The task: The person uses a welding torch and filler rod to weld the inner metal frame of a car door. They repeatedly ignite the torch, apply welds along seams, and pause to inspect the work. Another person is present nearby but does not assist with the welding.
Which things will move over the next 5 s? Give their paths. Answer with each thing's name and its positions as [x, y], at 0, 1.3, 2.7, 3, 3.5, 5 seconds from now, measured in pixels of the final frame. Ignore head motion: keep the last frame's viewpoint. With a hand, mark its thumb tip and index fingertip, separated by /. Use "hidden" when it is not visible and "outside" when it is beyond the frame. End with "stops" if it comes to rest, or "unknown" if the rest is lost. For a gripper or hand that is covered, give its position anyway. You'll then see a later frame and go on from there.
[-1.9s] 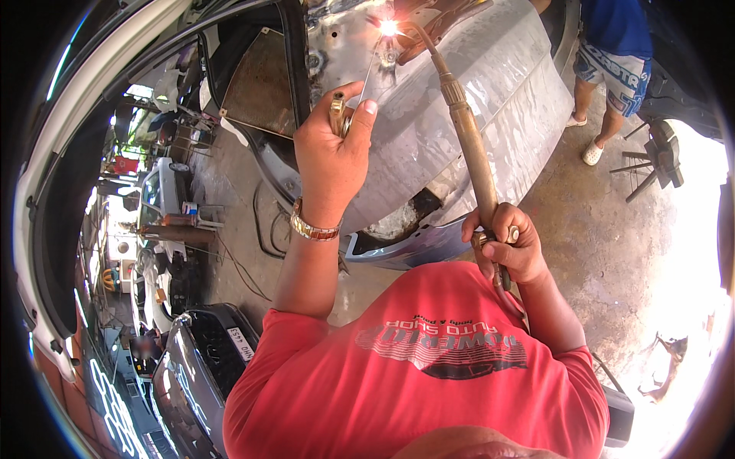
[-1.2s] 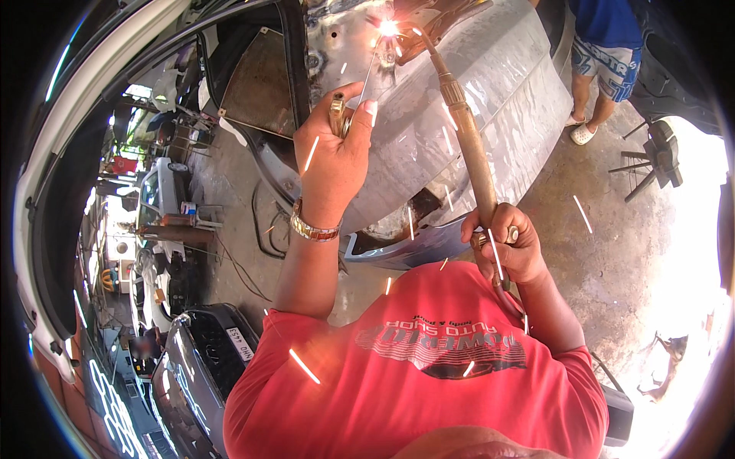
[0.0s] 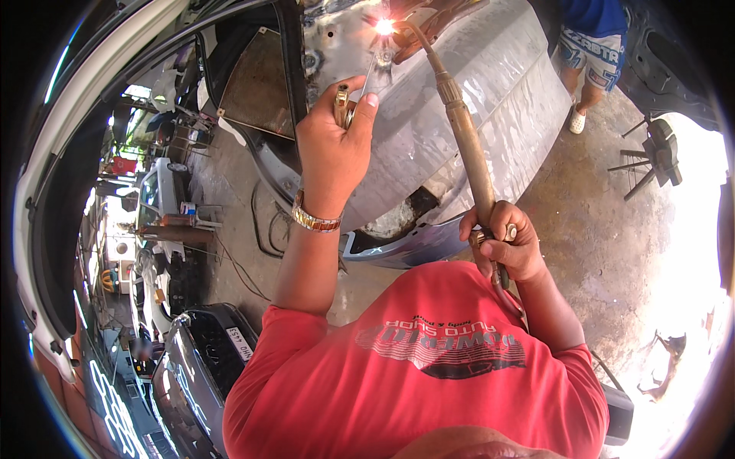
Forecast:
brass welding torch: [466, 134] [466, 131] [465, 128] [465, 127] [427, 216] [322, 337]
thin metal filler rod: [369, 73] [369, 71] [358, 71] [358, 72] hidden [300, 316]
left hand: [374, 98]/[363, 87] [375, 92]/[364, 83] [366, 91]/[354, 82] [364, 93]/[353, 82] [364, 206]/[386, 143] [314, 331]/[319, 317]
right hand: [482, 247]/[501, 236] [487, 239]/[499, 234] [488, 236]/[500, 231] [488, 235]/[499, 231] [446, 323]/[461, 316] outside

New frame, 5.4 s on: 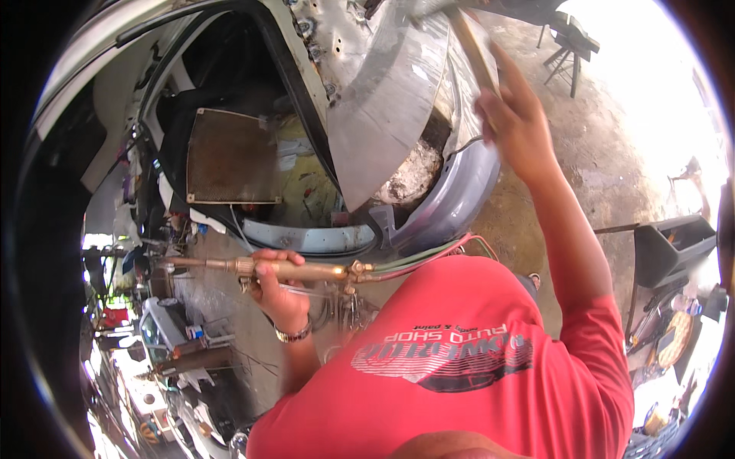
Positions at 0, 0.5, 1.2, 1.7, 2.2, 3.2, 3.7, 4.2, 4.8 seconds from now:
brass welding torch: [281, 270] [272, 266] [273, 258] [277, 260] [278, 261] [281, 257] [285, 255] [325, 262] [611, 245]
thin metal filler rod: [249, 244] [250, 245] [251, 245] [256, 243] [257, 243] [259, 237] [263, 233] [289, 230] hidden
wooden-handled hammer: [471, 48] [423, 11] [395, 20] [399, 14] [400, 16] [405, 17] [408, 13] [479, 67] [627, 372]
left hand: [257, 265]/[268, 255] [247, 259]/[258, 255] [254, 251]/[264, 248] [259, 251]/[270, 249] [262, 251]/[270, 249] [262, 247]/[273, 245] [268, 245]/[278, 242] [289, 241]/[308, 233] [638, 217]/[617, 203]
right hand: [492, 96]/[499, 52] [411, 23]/outside [396, 40]/[403, 13] [398, 32]/[403, 7] [396, 38]/[401, 12] [405, 38]/[412, 12] [394, 40]/[407, 17] [495, 142]/[500, 95] [612, 376]/[614, 380]

